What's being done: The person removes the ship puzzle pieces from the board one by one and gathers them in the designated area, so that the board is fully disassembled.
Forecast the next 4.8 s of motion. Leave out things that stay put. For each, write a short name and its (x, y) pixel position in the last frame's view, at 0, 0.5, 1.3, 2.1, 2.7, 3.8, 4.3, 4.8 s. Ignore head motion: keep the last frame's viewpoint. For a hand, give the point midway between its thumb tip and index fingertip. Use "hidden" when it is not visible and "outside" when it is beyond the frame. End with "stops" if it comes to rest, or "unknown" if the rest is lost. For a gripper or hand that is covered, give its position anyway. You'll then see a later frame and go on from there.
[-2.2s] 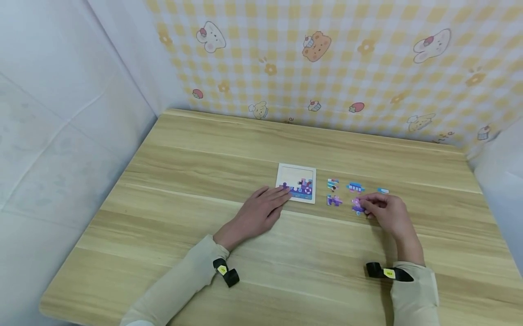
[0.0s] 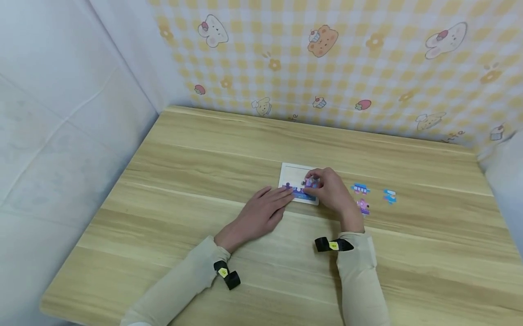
pink and purple character puzzle piece: (310, 182) (310, 182) (325, 183) (396, 217) (392, 217) stops
left hand: (287, 203) (287, 203) (287, 203) (287, 203) (287, 203) (277, 206) stops
right hand: (302, 185) (308, 180) (329, 181) (401, 215) (396, 214) (403, 212) (358, 187) (285, 179)

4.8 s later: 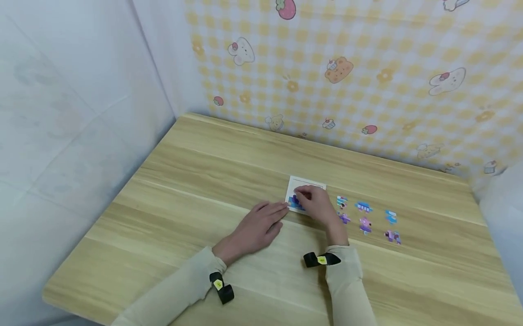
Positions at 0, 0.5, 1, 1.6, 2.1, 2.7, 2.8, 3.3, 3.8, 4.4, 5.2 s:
blue corner puzzle piece with purple ship tip: (293, 201) (293, 200) (292, 199) (293, 199) (294, 201) (294, 200) (294, 199) (335, 215) (339, 237) stops
right hand: (293, 191) (292, 196) (292, 194) (293, 194) (293, 196) (293, 195) (295, 193) (335, 210) (339, 235) (338, 236) (327, 218)

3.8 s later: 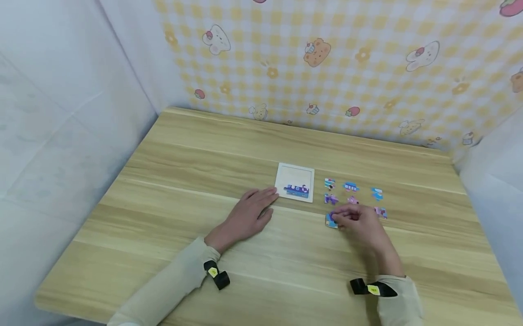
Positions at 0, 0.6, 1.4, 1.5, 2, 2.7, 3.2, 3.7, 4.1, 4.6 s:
purple ship hull puzzle piece: (293, 190) (293, 190) (293, 190) (293, 190) (291, 191) (292, 189) (292, 190) (292, 190) (291, 189) (305, 188)
right hand: (332, 218) (330, 219) (318, 202) (311, 197) (288, 186) (287, 192) (287, 190) (287, 190) (290, 190) (307, 189)

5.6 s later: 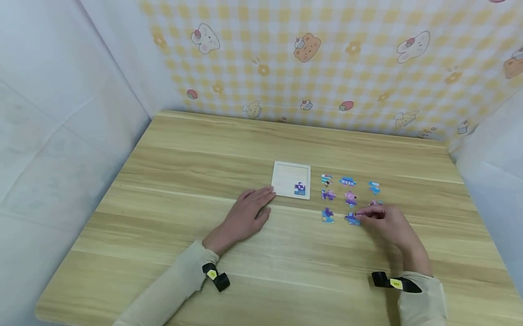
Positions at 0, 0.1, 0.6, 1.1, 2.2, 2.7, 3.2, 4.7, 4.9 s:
corner puzzle piece with life ring: (300, 188) (300, 188) (300, 188) (300, 188) (300, 189) (300, 189) (300, 189) (328, 199) (352, 207)
right hand: (357, 218) (356, 217) (355, 218) (356, 215) (299, 187) (296, 189) (297, 189) (328, 195) (352, 202)

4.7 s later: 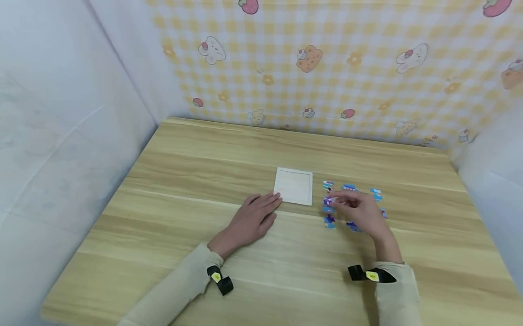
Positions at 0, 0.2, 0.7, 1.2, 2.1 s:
corner puzzle piece with life ring: (328, 205) (352, 212) (380, 228) (385, 231) (384, 231)
right hand: (329, 201) (352, 208) (384, 224) (387, 227) (386, 229)

